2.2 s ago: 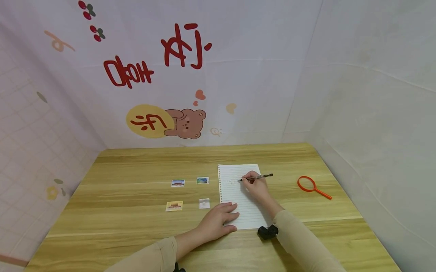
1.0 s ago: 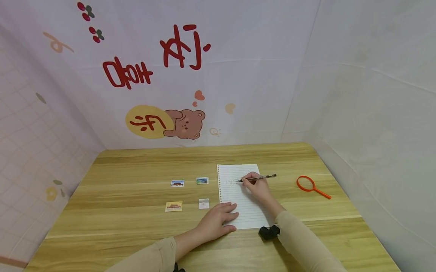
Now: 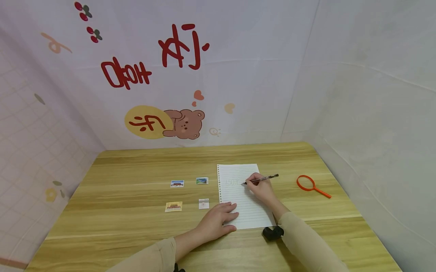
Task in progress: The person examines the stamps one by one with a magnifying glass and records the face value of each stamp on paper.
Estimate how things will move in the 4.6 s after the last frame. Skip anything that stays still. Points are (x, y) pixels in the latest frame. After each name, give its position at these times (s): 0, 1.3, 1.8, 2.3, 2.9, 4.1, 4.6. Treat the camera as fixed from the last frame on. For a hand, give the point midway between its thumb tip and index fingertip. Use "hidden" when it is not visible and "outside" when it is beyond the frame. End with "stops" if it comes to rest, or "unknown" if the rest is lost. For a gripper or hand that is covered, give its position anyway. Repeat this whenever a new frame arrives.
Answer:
black pen: (261, 179) (274, 184) (280, 187) (283, 191) (287, 193) stops
left hand: (238, 223) (238, 222) (238, 223) (238, 223) (236, 218) (212, 206) (205, 202)
right hand: (248, 183) (263, 176) (273, 175) (276, 178) (280, 182) (280, 184) (290, 181)

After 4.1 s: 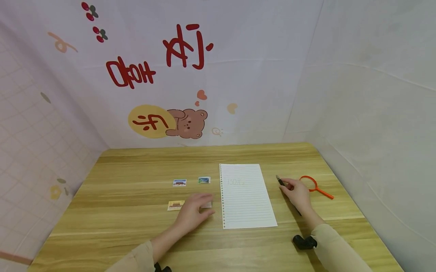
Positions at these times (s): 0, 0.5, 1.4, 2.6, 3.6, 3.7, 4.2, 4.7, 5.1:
orange magnifying glass: (315, 187) (315, 187) (315, 187) (316, 188) (298, 180) (290, 180) (256, 188) (229, 194) (219, 200)
left hand: (215, 206) (208, 202) (205, 203) stops
right hand: (282, 184) (293, 181) (326, 183) (324, 190) (306, 186) (298, 186) (262, 192) (235, 198) (225, 201)

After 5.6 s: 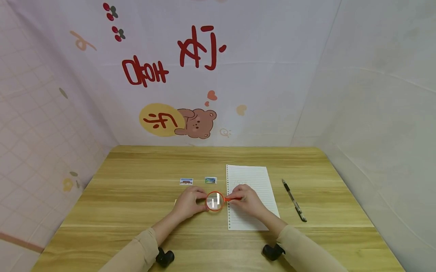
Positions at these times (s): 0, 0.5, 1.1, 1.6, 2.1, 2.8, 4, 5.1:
orange magnifying glass: (223, 200) (223, 200) (224, 199) (231, 196) (258, 190) (294, 182) (324, 193) (322, 193)
right hand: (227, 202) (227, 202) (228, 201) (236, 199) (264, 193) (301, 187) (331, 198) (327, 190)

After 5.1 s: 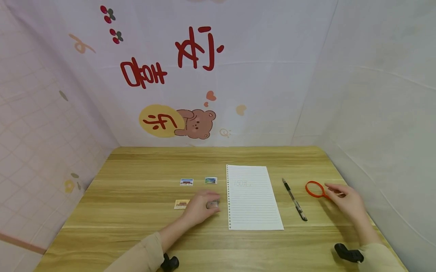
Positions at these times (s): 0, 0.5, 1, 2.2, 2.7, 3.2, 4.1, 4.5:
black pen: (294, 199) (294, 199) (294, 199) (294, 197) (290, 195) (297, 183) (282, 181) (278, 180)
left hand: (221, 205) (240, 213) (245, 222) stops
right hand: (328, 189) (300, 188) (290, 189) (289, 184) (287, 182) (283, 179) (267, 182) (264, 181)

